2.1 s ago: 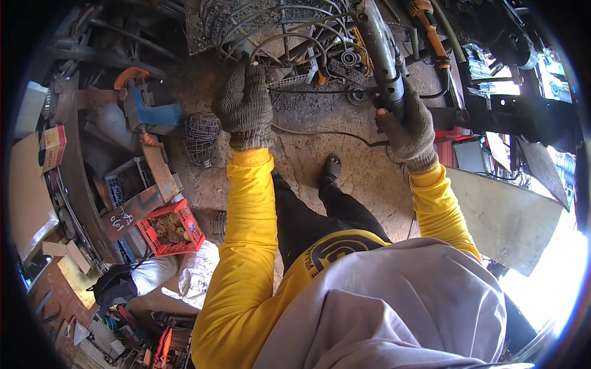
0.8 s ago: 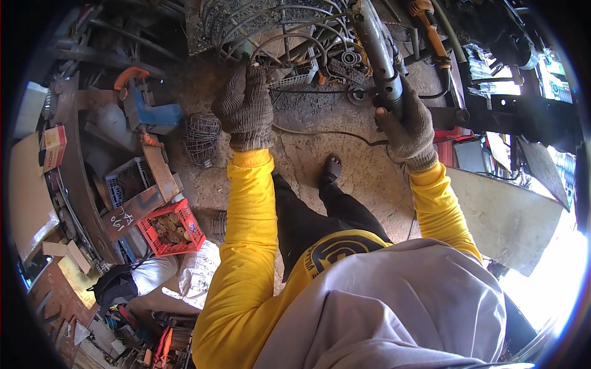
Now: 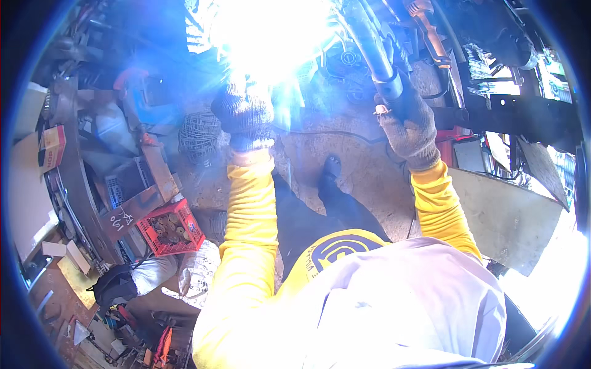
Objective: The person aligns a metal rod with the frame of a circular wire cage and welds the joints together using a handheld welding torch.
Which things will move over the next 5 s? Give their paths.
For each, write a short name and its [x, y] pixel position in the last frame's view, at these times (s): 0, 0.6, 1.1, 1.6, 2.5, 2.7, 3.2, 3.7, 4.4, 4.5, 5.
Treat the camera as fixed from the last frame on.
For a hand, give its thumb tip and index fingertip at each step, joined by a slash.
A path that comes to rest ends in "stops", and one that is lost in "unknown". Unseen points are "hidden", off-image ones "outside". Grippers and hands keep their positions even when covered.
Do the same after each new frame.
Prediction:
left hand: [254, 71]/[248, 66] [255, 73]/[249, 63] [252, 68]/[245, 60] [258, 70]/[248, 58] [254, 69]/[242, 59] [254, 68]/[244, 59] [255, 68]/[246, 62] [266, 76]/[256, 65] [255, 68]/[246, 58] [257, 69]/[249, 59] [269, 74]/[256, 67]
right hand: [380, 108]/[392, 72] [384, 103]/[393, 77] [376, 109]/[392, 75] [378, 107]/[389, 72] [376, 109]/[394, 74] [376, 110]/[393, 76] [375, 110]/[391, 73] [381, 108]/[381, 89] [372, 110]/[388, 76] stops

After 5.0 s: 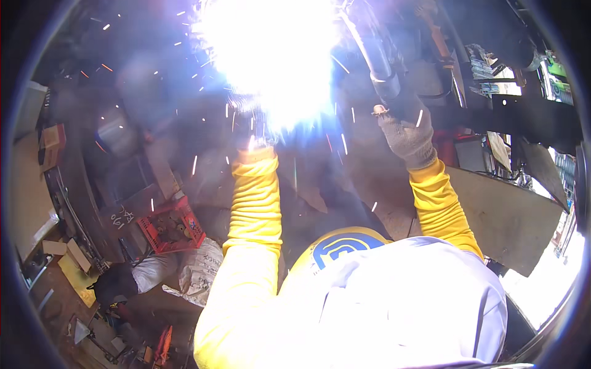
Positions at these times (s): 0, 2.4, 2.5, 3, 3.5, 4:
round wire cage: hidden [288, 22] [286, 20] [281, 6] [274, 4] [272, 10]
handheld welding torch: [377, 54] [413, 52] [423, 54] [540, 115] [527, 75] [516, 70]
left hand: [271, 72]/[258, 65] [261, 64]/[248, 54] [257, 64]/[248, 55] [246, 67]/[246, 60] [242, 68]/[237, 55] [240, 70]/[236, 65]
right hand: [380, 108]/[389, 76] [392, 109]/[409, 79] [398, 108]/[415, 79] [517, 118]/[524, 118] [525, 69]/[526, 78] [508, 59]/[515, 72]

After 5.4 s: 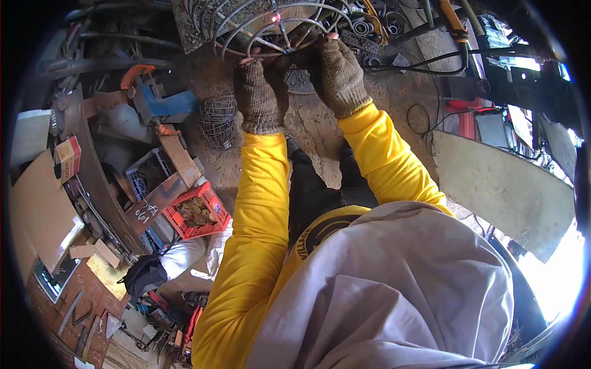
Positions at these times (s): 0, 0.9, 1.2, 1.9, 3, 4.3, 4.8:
round wire cage: [277, 18] [274, 14] [275, 14] [275, 17] outside stops
left hand: [247, 61]/[253, 50] [252, 61]/[259, 42] [251, 65]/[265, 47] [243, 63]/[265, 47] [268, 204]/[264, 198] [250, 223]/[249, 219] [257, 185]/[250, 175]
right hand: [326, 41]/[306, 45] [302, 59]/[304, 49] [303, 55]/[305, 48] [298, 52]/[310, 41] [389, 153]/[385, 145] [386, 183]/[388, 181] [356, 121]/[357, 115]

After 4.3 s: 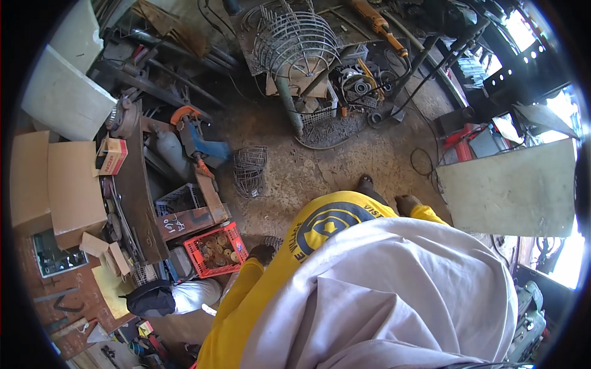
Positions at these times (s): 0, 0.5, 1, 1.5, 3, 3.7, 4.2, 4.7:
left hand: [271, 254]/[271, 252] [282, 201]/[277, 197] [282, 201]/[279, 199] [268, 167]/[266, 169] [266, 171]/[262, 168] [263, 177]/[260, 181] unknown
right hand: [394, 200]/[396, 202] [357, 138]/[359, 139] [354, 101]/[347, 110] [352, 68]/[331, 77] [329, 65]/[314, 71] [332, 65]/[318, 66] [336, 58]/[332, 62] [320, 85]/[332, 55]

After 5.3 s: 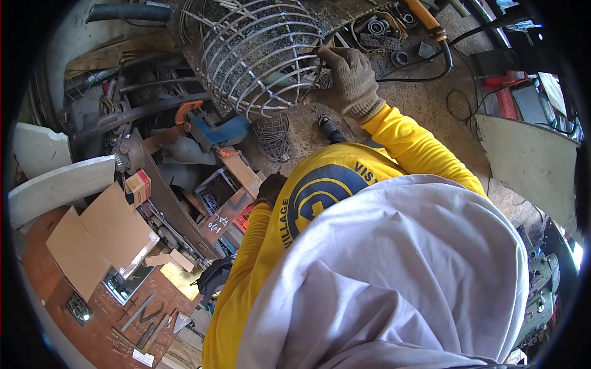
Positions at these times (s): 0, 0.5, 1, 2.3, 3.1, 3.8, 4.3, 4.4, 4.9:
right hand: [313, 95]/[321, 47] [352, 16]/outside outside outside [365, 64]/[355, 47] outside outside outside outside

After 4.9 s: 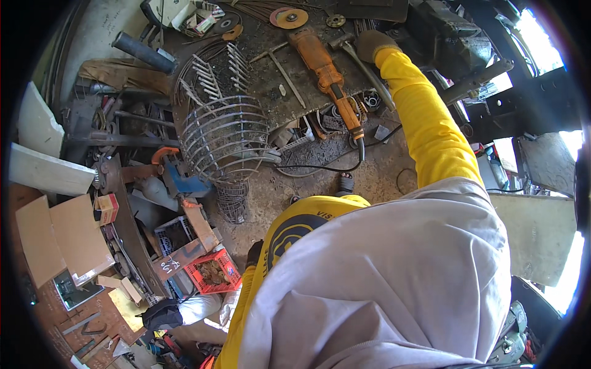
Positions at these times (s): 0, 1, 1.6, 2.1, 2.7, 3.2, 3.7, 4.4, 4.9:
straight metal rod: hidden [293, 95] [222, 173] [222, 185] [229, 172] [234, 170] stops
left hand: [268, 244]/[267, 244] [266, 203]/[267, 194] [222, 219]/[223, 207] [217, 236]/[210, 219] [231, 217]/[224, 198] [238, 215]/[231, 197] [240, 216]/[230, 202] [240, 210]/[233, 200] [241, 210]/[234, 199]
right hand: [361, 44]/[366, 45] [312, 139]/[304, 142] [270, 170]/[269, 162] [267, 144]/[253, 155] [267, 146]/[250, 149] [268, 144]/[252, 148] [270, 145]/[253, 150] [281, 142]/[267, 156] [283, 139]/[275, 148]

